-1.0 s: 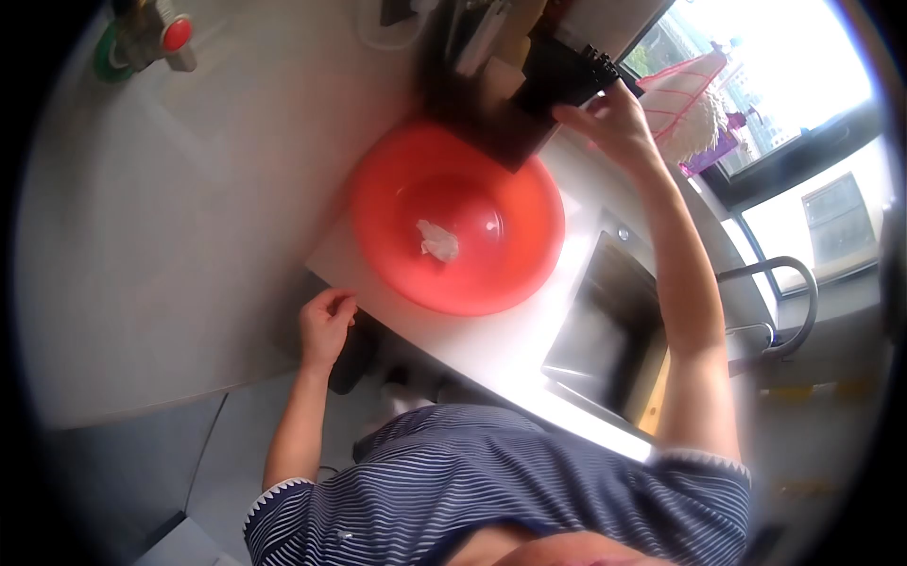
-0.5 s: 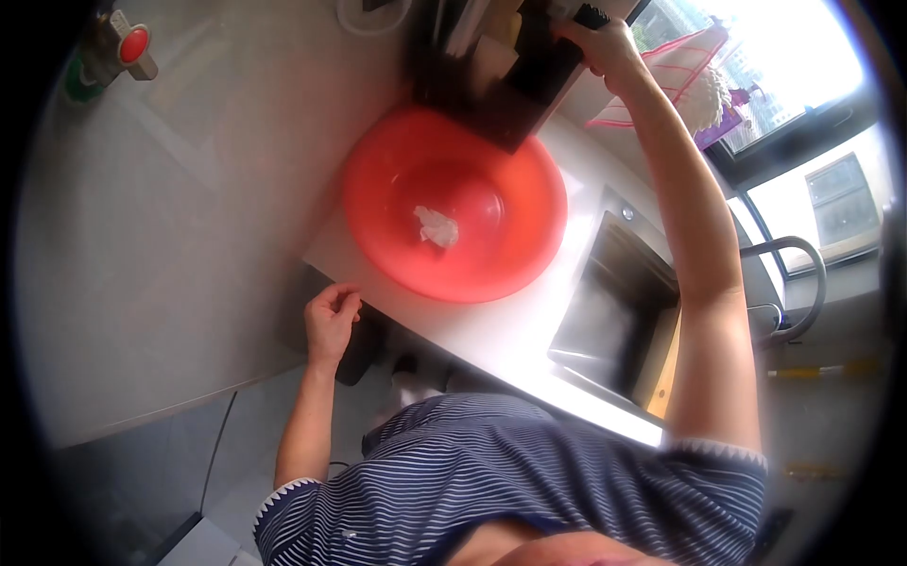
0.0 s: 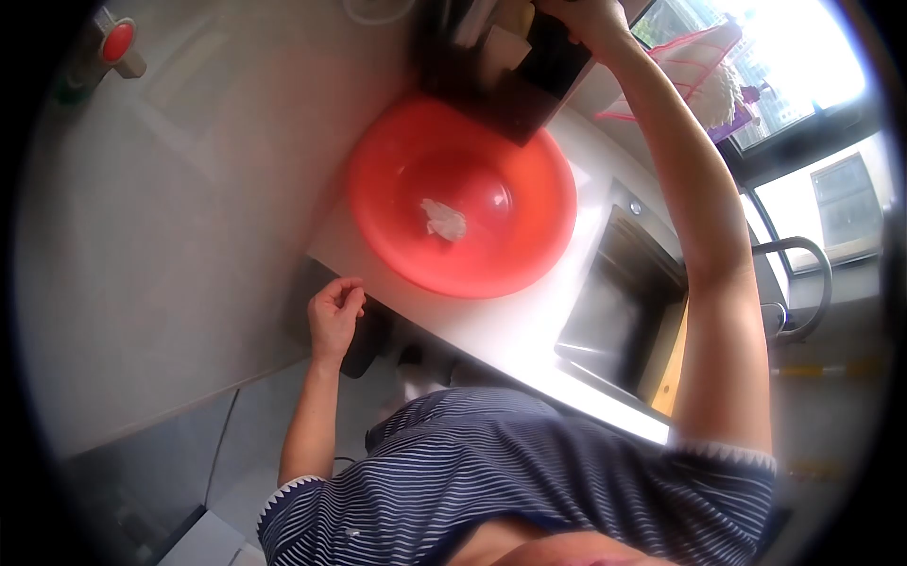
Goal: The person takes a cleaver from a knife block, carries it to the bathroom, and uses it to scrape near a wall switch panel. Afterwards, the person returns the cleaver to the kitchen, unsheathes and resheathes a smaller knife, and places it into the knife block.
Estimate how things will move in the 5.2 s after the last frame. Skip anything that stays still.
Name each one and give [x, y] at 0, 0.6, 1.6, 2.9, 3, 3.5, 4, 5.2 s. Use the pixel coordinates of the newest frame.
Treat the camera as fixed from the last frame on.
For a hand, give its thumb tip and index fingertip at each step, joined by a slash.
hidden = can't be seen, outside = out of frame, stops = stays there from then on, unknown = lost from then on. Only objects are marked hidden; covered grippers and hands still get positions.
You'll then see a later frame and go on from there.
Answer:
small black-handled knife in sheath: [584, 4] outside hidden hidden hidden hidden hidden hidden
left hand: [358, 289]/[361, 283] [364, 291]/[367, 285] [375, 280]/[375, 277] outside outside outside unknown
right hand: outside/[558, 12] [548, 2]/outside [590, 267]/[584, 260] [514, 383]/[509, 375] [537, 407]/[532, 399] [562, 451]/[557, 445] [462, 470]/[458, 465] outside

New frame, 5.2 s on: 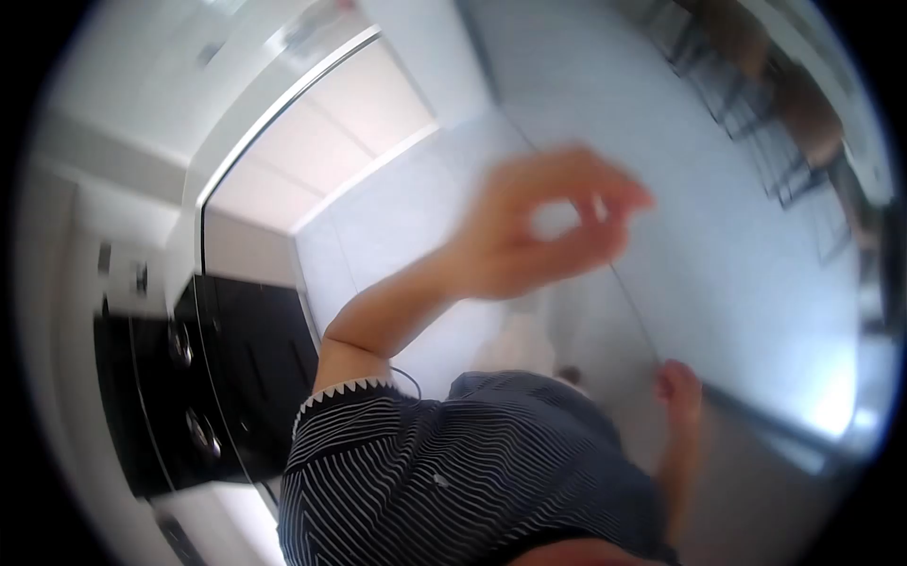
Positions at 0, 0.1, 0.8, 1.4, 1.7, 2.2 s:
left hand: [531, 209]/[553, 161] [521, 189]/[532, 178] [693, 372]/[696, 364] [584, 313]/[581, 309] [605, 224]/[603, 222] [685, 81]/[682, 87]
right hand: [671, 365]/[666, 361] [648, 336]/[643, 333] [831, 411]/[830, 406] unknown

